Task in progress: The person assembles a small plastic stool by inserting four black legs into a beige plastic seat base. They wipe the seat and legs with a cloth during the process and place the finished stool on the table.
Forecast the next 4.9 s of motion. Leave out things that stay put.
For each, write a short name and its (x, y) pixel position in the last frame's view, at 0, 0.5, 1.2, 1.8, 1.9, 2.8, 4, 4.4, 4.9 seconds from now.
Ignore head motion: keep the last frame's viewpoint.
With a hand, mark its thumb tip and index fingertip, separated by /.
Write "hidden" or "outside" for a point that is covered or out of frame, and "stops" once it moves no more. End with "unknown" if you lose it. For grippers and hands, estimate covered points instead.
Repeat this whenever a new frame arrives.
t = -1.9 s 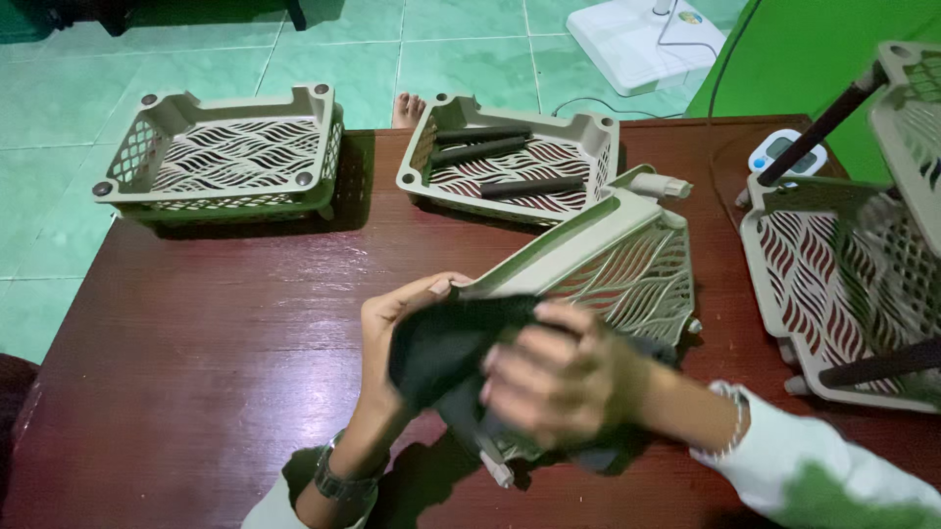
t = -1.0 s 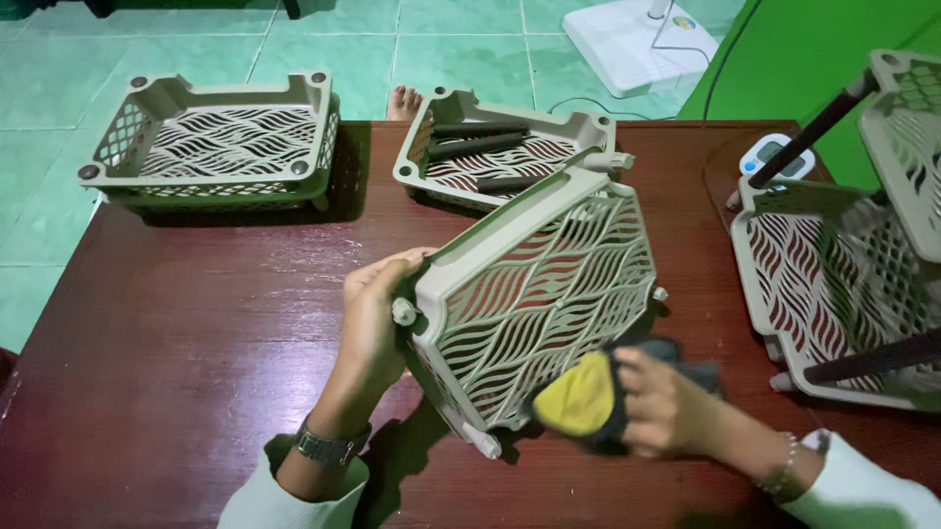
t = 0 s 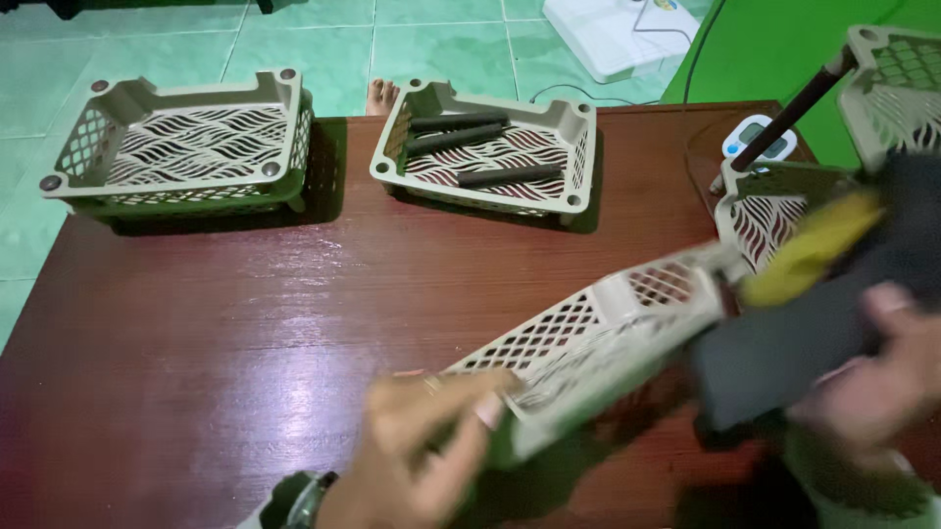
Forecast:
beige plastic lattice tray: (588, 345) (530, 352) (557, 371) (560, 314) (576, 233) (478, 143) (423, 220) (160, 397) (2, 378)
beige plastic lattice tray: (485, 153) (485, 153) (485, 153) (485, 153) (485, 153) (485, 153) (422, 258) (194, 427) (46, 410)
gray and yellow cloth: (816, 301) (723, 236) (583, 330) (599, 371) (616, 306) (516, 110) (538, 289) (370, 364) (495, 281)
left hand: (480, 407)/(505, 392) (522, 510)/(553, 431) (440, 337)/(426, 299) (348, 258)/(379, 244) (338, 234)/(358, 215) (405, 182)/(381, 155) (350, 339)/(322, 273) outside (116, 480)/outside
right hand: (807, 308)/(802, 265) (767, 231)/(775, 170) (538, 361)/(521, 310) (638, 460)/(582, 393) (640, 392)/(594, 327) (516, 167)/(503, 113) (529, 302)/(524, 224) (410, 415)/(350, 338) (511, 328)/(473, 268)

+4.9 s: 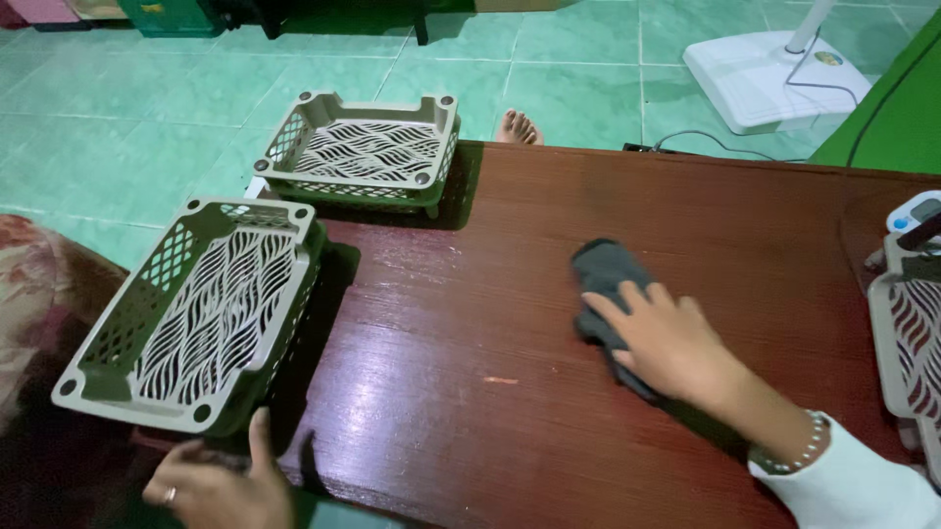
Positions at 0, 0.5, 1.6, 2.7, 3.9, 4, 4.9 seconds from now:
beige plastic lattice tray: (198, 312) (198, 312) (188, 332) (539, 312) (535, 312) stops
beige plastic lattice tray: (221, 345) (221, 345) (209, 361) (533, 350) (532, 342) (530, 340) (539, 326)
gray and yellow cloth: (617, 309) (703, 395) (707, 346) (754, 345) stops
left hand: (257, 415)/(190, 451) (485, 272)/(442, 212) (317, 302)/(289, 287) (610, 406)/(606, 384) (440, 247)/(411, 224) (437, 243)/(405, 233) (411, 375)/(418, 354)
right hand: (619, 359)/(588, 291) (672, 444)/(675, 393) (679, 380)/(678, 317) (661, 400)/(685, 325) (633, 257)/(644, 235) (635, 253)/(649, 232) (632, 244)/(651, 224)

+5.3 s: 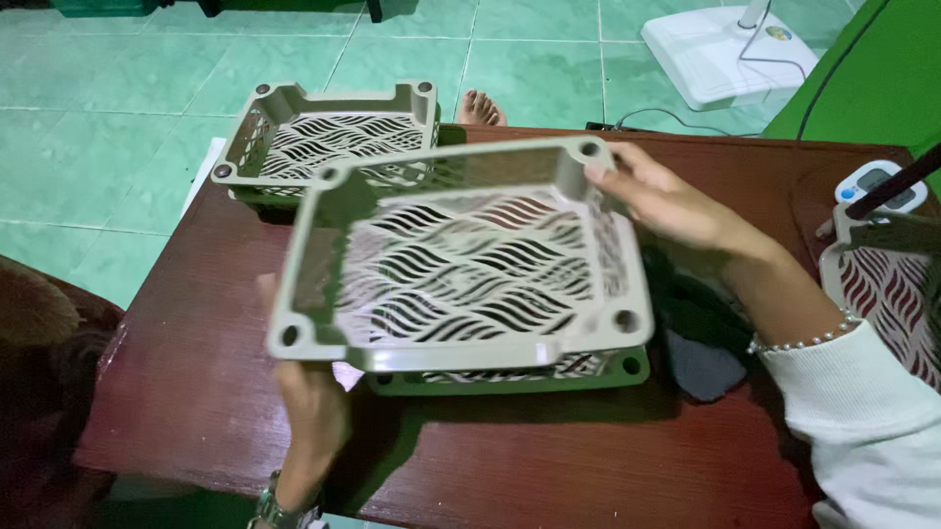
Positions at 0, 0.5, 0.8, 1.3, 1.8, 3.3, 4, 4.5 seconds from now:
beige plastic lattice tray: (463, 262) (251, 338) (236, 328) stops
gray and yellow cloth: (698, 331) (698, 331) (698, 331) (698, 331) (698, 331) (598, 321) (560, 365) (670, 345)
black tube leg: hidden (511, 327) (579, 244) (630, 189) (640, 210) stops
black tube leg: hidden (461, 320) (461, 320) (461, 320) (485, 327) (553, 327) (512, 290) (371, 213)
left hand: (314, 341)/(284, 295) (149, 456)/(108, 486) (205, 457)/(144, 456) (260, 451)/(216, 455) (448, 360)/(456, 325) (546, 360)/(572, 315) (487, 276)/(492, 248) (357, 223)/(340, 189)
right hand: (596, 175)/(581, 161) (551, 337)/(533, 294) (570, 285)/(575, 261) (608, 226)/(618, 209) (616, 250)/(635, 243) (604, 345)/(600, 292) (568, 387)/(568, 312) (652, 348)/(641, 307)

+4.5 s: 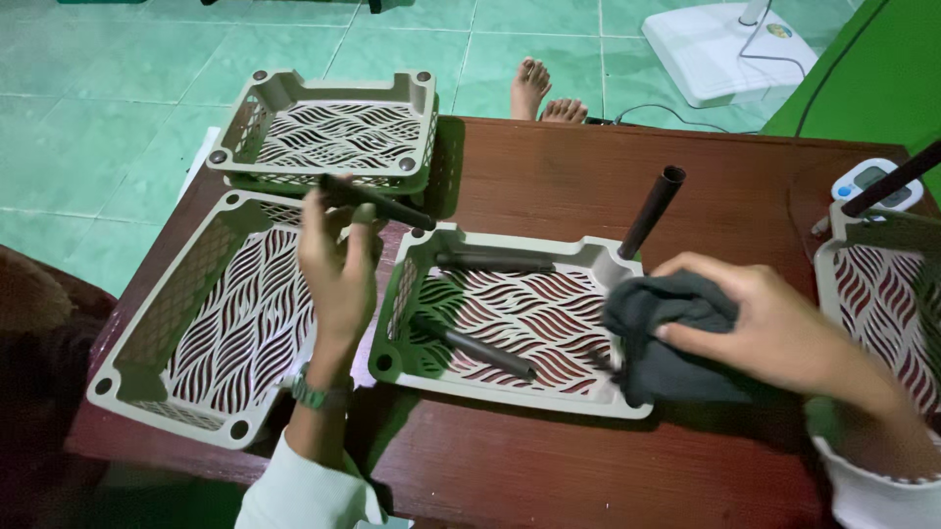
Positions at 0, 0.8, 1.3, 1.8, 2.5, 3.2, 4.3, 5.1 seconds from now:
beige plastic lattice tray: (512, 320) (512, 320) (567, 269) stops
gray and yellow cloth: (673, 338) (688, 400) (741, 365) (768, 293) (622, 325) (649, 299) (724, 359) (671, 445)
black tube leg: (376, 203) (407, 186) (565, 99) stops
black tube leg: (473, 347) (473, 347) (473, 347) (549, 259) (591, 318) (597, 302) (457, 294) (433, 164)
black tube leg: (494, 263) (494, 263) (494, 263) (494, 263) (494, 263) (494, 263) (494, 263) (575, 230)
left hand: (363, 213)/(346, 178) (411, 221)/(398, 201) (492, 292)/(488, 255) (494, 294)/(500, 265) (564, 342)/(582, 310) (547, 340)/(571, 298) (468, 359)/(458, 317) (556, 278)/(579, 220)
right hand: (654, 342)/(644, 302) (636, 416)/(616, 336) (700, 323)/(708, 251) (769, 251)/(795, 208) (582, 352)/(598, 284) (645, 268)/(650, 265) (714, 316)/(727, 284) (637, 411)/(609, 330)

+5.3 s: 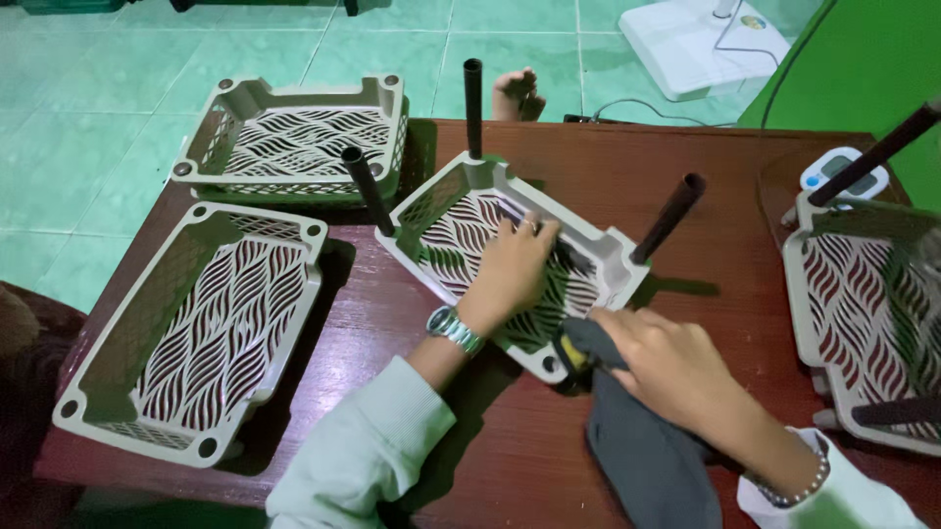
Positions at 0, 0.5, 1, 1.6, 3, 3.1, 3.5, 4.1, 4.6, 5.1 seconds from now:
gray and yellow cloth: (640, 433) (659, 333) (586, 329) (604, 324) (651, 285) (683, 256) (610, 327) (659, 362) (667, 362) (655, 369)
black tube leg: (544, 238) (542, 280) (577, 283) (629, 288) (595, 269) (590, 249) (607, 251) (608, 337) (606, 347) (610, 297)
left hand: (530, 266)/(549, 225) (550, 299)/(539, 246) (560, 340)/(567, 344) (574, 352)/(574, 328) (552, 326)/(572, 320) (543, 313)/(565, 310) (559, 329)/(578, 320) (591, 363)/(596, 356) (595, 380)/(591, 376) (582, 367)/(588, 322)
right hand: (604, 366)/(590, 305) (669, 337)/(692, 274) (594, 329)/(591, 310) (595, 339)/(590, 311) (684, 284)/(683, 245) (739, 248)/(749, 220) (699, 333)/(623, 298) (715, 297)/(675, 294) (722, 297)/(701, 297) (735, 298)/(733, 285)

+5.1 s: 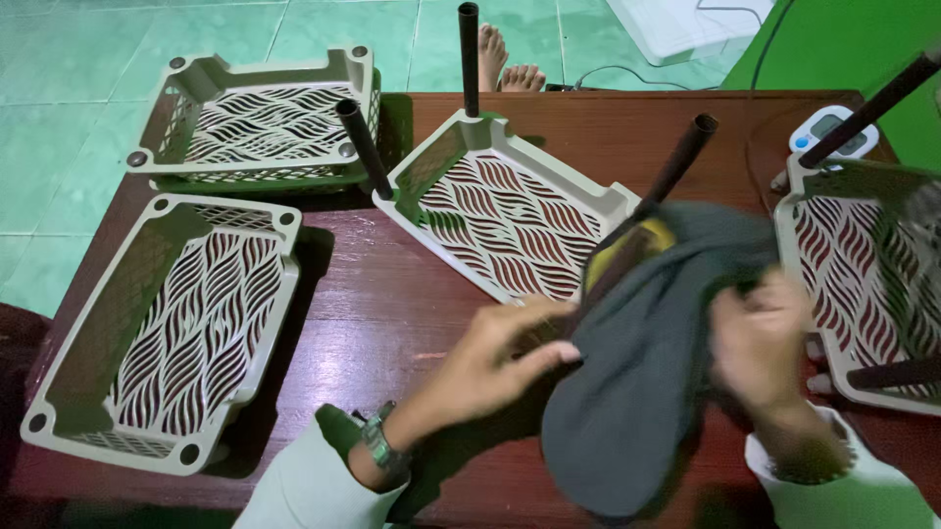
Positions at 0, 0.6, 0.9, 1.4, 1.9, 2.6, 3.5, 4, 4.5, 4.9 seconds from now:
beige plastic lattice tray: (172, 332) (172, 332) (172, 332) (172, 332) (255, 393) (519, 384) (536, 390) (537, 389) (549, 384) (546, 394)
beige plastic lattice tray: (507, 220) (507, 220) (511, 222) (477, 206) (477, 185) (483, 168) stops
gray and yellow cloth: (647, 353) (670, 334) (629, 362) (610, 388) (588, 332) (597, 304) (524, 367) (606, 412) (533, 351) (663, 429)
black tube leg: (606, 287) (577, 285) (575, 290) (489, 205) stops
left hand: (575, 355)/(579, 309) (553, 331)/(567, 290) (552, 341)/(571, 289) (376, 311)/(373, 250) (290, 482)/(326, 420) (424, 305)/(399, 255) (425, 286)/(430, 281) (428, 285)/(433, 281) (434, 285)/(437, 283) (439, 284)/(441, 279)
right hand: (726, 279)/(724, 266) (696, 287)/(688, 254) (619, 321)/(623, 264) (575, 360)/(585, 327) (559, 280)/(574, 246) (608, 329)/(598, 281) (507, 404)/(425, 404) (638, 453)/(555, 455) (525, 411)/(454, 394) (612, 381)/(603, 354)

